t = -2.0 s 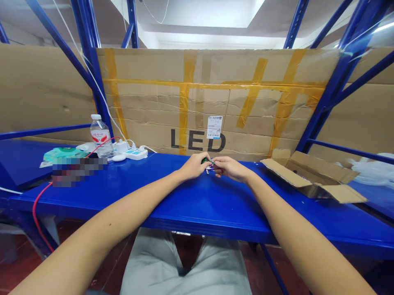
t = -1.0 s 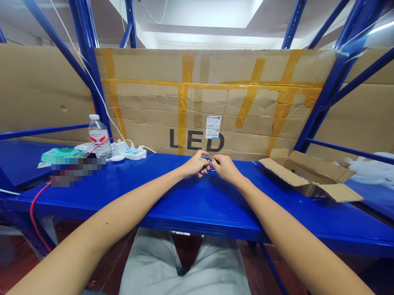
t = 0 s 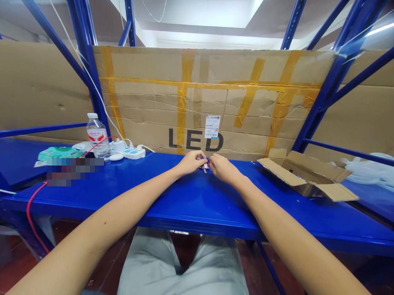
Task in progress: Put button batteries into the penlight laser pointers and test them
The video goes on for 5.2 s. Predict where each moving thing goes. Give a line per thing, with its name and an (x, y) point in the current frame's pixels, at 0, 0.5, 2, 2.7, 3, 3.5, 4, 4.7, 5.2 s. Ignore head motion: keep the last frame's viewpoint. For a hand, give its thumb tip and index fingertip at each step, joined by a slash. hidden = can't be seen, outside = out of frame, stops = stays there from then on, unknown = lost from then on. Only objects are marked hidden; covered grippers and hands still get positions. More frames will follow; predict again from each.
left hand: (208, 161)/(206, 162) (201, 154)/(201, 154) (187, 138)/(202, 149) stops
right hand: (210, 162)/(210, 166) (218, 157)/(216, 164) (214, 159)/(215, 165) (213, 159)/(215, 166) (215, 159)/(215, 166) (216, 159)/(216, 165) (215, 159)/(216, 166) (216, 158)/(220, 164) (216, 159)/(219, 165)

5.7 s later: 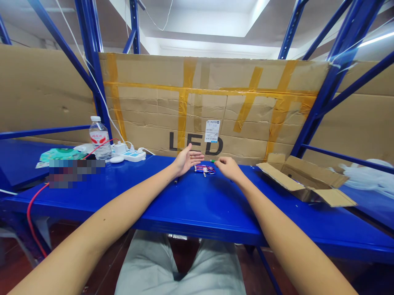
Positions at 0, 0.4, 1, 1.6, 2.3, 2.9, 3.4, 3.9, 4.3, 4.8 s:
green penlight laser pointer: (212, 162) (212, 162) (207, 162) (206, 160) (203, 162) (202, 164) (202, 164) (202, 164) (202, 164) hidden
blue penlight laser pointer: (177, 179) (177, 179) (177, 179) (177, 179) (177, 179) (177, 179) (177, 179) (178, 176) (209, 186) (220, 180)
left hand: (190, 142)/(202, 153) (190, 142)/(202, 153) (206, 165)/(209, 163) (201, 160)/(203, 160) (199, 161)/(199, 162) (197, 164)/(199, 164) (192, 160)/(194, 160) (179, 176)/(182, 175) (201, 184)/(200, 182) (205, 173)/(206, 174)
right hand: (215, 162)/(219, 168) (215, 162)/(219, 168) (209, 163)/(216, 171) (214, 161)/(214, 161) (212, 161)/(208, 161) (210, 166)/(207, 167) (213, 163)/(209, 164) (173, 181)/(176, 179) (212, 198)/(211, 192) (222, 189)/(223, 186)

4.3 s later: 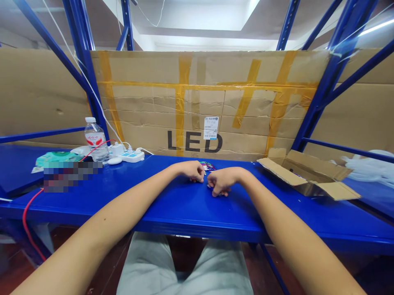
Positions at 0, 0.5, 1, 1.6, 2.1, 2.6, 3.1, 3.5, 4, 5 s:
blue penlight laser pointer: (209, 184) (220, 177) (219, 176) (215, 172) (210, 168) (211, 165) (210, 166) (210, 168) stops
left hand: (201, 183)/(200, 181) (205, 171)/(206, 172) (204, 174)/(206, 176) (200, 175)/(202, 178) (199, 175)/(200, 177) (208, 164)/(211, 165) (204, 177)/(203, 178) (203, 176)/(204, 176) (207, 168)/(211, 169) (203, 170)/(204, 171)
right hand: (213, 196)/(212, 190) (223, 186)/(223, 184) (222, 186)/(222, 183) (217, 180)/(213, 173) (210, 174)/(210, 170) (212, 170)/(208, 169) (213, 170)/(209, 170) (214, 172)/(210, 172) (212, 174)/(210, 173) (210, 175)/(209, 173)

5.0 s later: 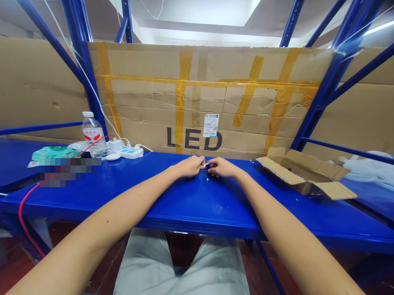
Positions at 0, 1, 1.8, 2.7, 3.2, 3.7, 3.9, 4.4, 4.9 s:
blue penlight laser pointer: (207, 166) (212, 166) (206, 161) stops
left hand: (203, 168)/(203, 168) (205, 182)/(211, 184) (205, 154)/(206, 156) (203, 159)/(202, 160) (203, 161)/(202, 162) stops
right hand: (209, 172)/(208, 171) (212, 172)/(211, 170) (205, 167)/(207, 168) (210, 162)/(207, 159) (208, 160)/(206, 163) (209, 161)/(206, 161) (207, 161)/(206, 165) (209, 162)/(208, 163) (208, 164)/(209, 160)

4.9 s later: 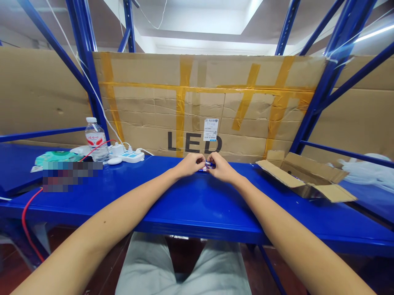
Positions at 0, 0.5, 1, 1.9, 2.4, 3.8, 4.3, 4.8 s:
left hand: (204, 164)/(204, 167) (205, 163)/(204, 167) (205, 163)/(206, 166) (208, 169)/(212, 159) (209, 173)/(211, 159) (206, 158)/(205, 160) stops
right hand: (209, 167)/(209, 163) (209, 165)/(207, 167) (210, 165)/(210, 171) (206, 160)/(207, 161) (205, 160)/(206, 160) (209, 160)/(209, 161) (208, 160)/(211, 167) (207, 163)/(211, 160)

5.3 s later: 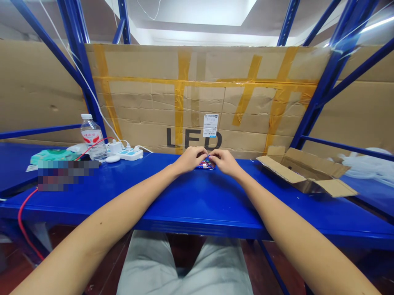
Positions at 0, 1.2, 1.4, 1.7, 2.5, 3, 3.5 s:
blue penlight laser pointer: (209, 157) (205, 157) (201, 155) (199, 156) (207, 161) stops
blue penlight end cap with keychain: hidden hidden hidden (230, 173) (213, 164) (210, 161) (210, 159)
left hand: (207, 155)/(208, 158) (210, 160)/(210, 154) (204, 155)/(206, 156) (202, 157)/(203, 158) (210, 163)/(213, 163) (205, 161)/(207, 162) (208, 161)/(207, 157)
right hand: (209, 157)/(209, 161) (206, 151)/(208, 153) (208, 155)/(208, 156) (227, 171)/(232, 170) (211, 167)/(212, 163) (210, 158)/(215, 158) (212, 158)/(215, 158)

